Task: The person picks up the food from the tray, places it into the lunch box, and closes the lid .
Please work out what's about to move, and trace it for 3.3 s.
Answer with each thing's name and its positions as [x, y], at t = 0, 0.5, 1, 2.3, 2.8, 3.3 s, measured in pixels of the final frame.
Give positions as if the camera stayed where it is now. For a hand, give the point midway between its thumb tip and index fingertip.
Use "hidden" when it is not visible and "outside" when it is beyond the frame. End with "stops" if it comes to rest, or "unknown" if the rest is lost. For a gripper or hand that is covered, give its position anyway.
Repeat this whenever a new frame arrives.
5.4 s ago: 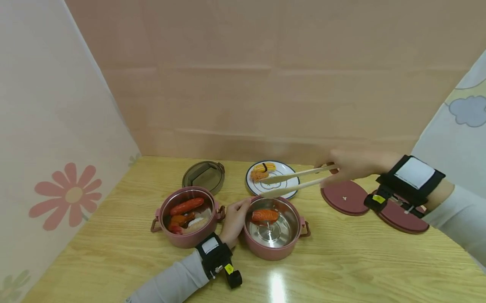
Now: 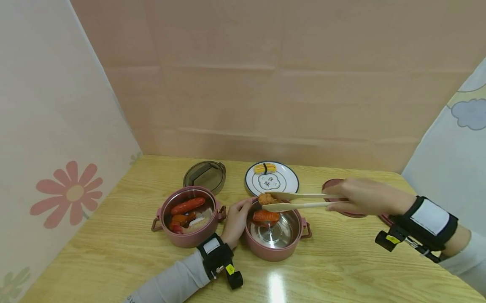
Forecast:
cream tongs: [325, 200] [325, 205] [323, 215] [319, 221] [326, 189] [323, 170]
fried chicken piece: [268, 199] [270, 206] [271, 219] [269, 226] stops
right hand: [337, 212] [339, 217] [335, 226] [326, 231] [333, 195] [327, 176]

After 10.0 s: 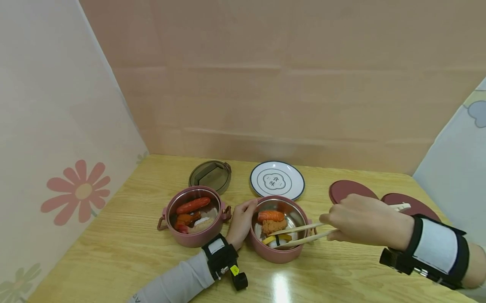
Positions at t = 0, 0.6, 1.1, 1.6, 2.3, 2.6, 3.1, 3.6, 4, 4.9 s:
cream tongs: [327, 228] [325, 228] [332, 228] [338, 228] [338, 231] [339, 231] [339, 231] [338, 230] [344, 228] [346, 218]
right hand: [335, 241] [333, 240] [339, 239] [344, 237] [346, 238] [345, 238] [345, 238] [343, 235] [349, 229] [353, 224]

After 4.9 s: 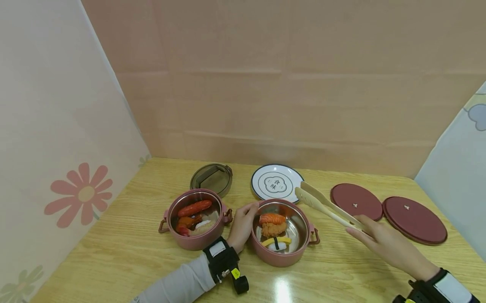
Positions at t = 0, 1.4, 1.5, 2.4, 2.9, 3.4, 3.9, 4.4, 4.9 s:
cream tongs: [348, 221] [337, 219] [336, 219] [336, 222] [340, 225] stops
right hand: [355, 227] [341, 225] [341, 226] [340, 231] [365, 196] [372, 195] [373, 202] [372, 202] [367, 193]

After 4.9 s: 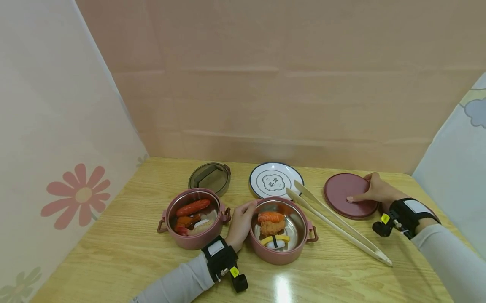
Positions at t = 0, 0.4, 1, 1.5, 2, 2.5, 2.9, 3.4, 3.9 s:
round maroon lid: [352, 196] [348, 198] [347, 198] [347, 194] [347, 192] [353, 176] [326, 184] [298, 214] [283, 226]
right hand: [364, 190] [364, 189] [360, 197] [363, 191] [366, 183] [367, 170] [342, 195] [314, 239] [300, 253]

